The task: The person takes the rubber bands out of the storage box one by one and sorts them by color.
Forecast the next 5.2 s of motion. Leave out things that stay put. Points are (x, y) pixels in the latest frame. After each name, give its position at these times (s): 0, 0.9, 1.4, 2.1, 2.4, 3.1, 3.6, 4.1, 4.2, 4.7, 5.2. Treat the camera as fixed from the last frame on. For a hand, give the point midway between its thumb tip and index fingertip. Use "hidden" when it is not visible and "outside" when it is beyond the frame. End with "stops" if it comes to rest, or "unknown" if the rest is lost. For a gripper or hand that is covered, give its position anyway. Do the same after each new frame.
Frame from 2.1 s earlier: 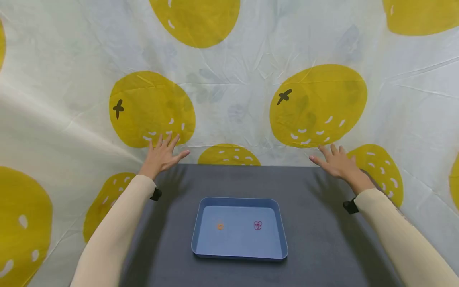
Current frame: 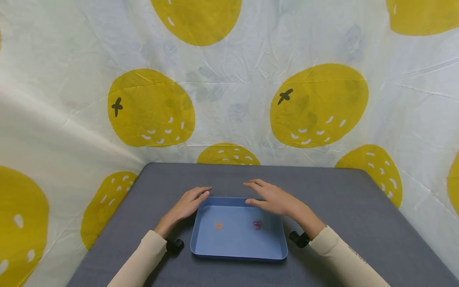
right hand: (249, 194) (236, 205) (233, 206) (228, 210) (224, 213) (222, 218) (223, 221) (224, 221) (224, 220) (224, 218) (227, 214)

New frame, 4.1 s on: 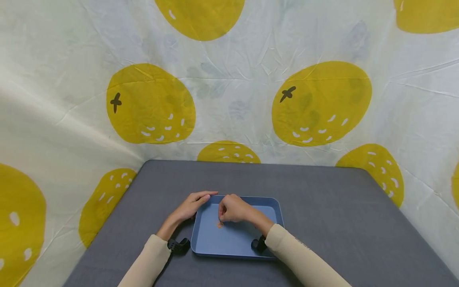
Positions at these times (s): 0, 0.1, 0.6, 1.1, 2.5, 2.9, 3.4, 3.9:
orange rubber band: hidden (221, 222) (221, 219) (224, 214) (273, 199) (284, 200) (291, 205) (293, 207)
right hand: (225, 219) (225, 219) (224, 217) (228, 213) (279, 197) (290, 200) (297, 204) (298, 206)

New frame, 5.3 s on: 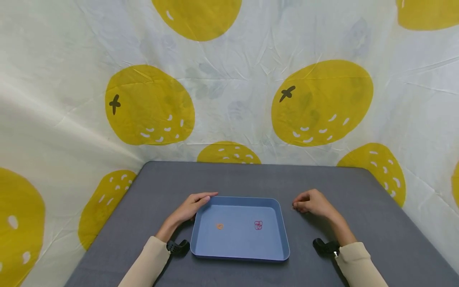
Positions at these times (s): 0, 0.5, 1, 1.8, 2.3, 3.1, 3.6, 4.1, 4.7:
right hand: (299, 207) (297, 204) (292, 202) (278, 199) (261, 196) (233, 205) (222, 217) (219, 223) (220, 224)

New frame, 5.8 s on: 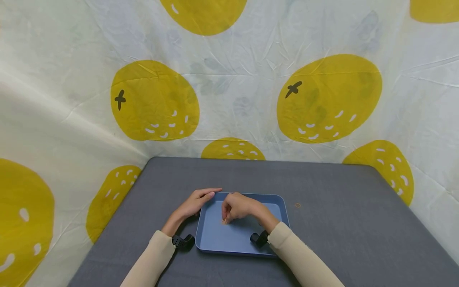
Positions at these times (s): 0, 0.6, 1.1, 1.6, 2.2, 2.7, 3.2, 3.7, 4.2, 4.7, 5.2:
orange rubber band: hidden (227, 220) (228, 221) (226, 218) (226, 216) (228, 210) (230, 207) (241, 201) (264, 194) (287, 194) (298, 194)
right hand: (228, 223) (230, 218) (232, 218) (229, 216) (229, 215) (233, 208) (234, 205) (244, 200) (268, 194) (292, 193) (304, 192)

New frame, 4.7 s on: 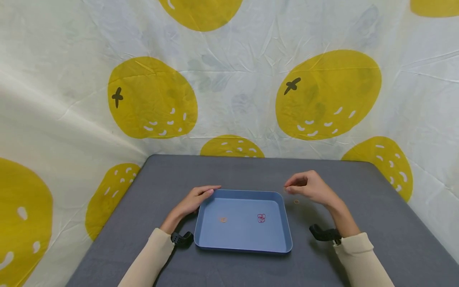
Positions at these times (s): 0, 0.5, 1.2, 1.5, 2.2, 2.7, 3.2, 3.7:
orange rubber band: (285, 191) (296, 192) (303, 200) stops
right hand: (291, 191) (303, 190) (310, 200) (310, 203) (309, 203) (310, 202) (311, 201) (312, 196)

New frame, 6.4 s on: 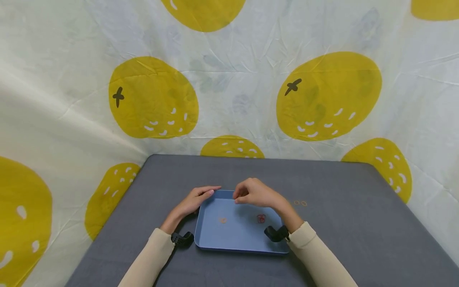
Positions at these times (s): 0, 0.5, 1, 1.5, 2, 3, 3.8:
orange rubber band: hidden hidden hidden hidden (224, 220) (227, 214) (238, 207)
right hand: (238, 202) (231, 209) (228, 219) (229, 221) (228, 219) (232, 212) (243, 206)

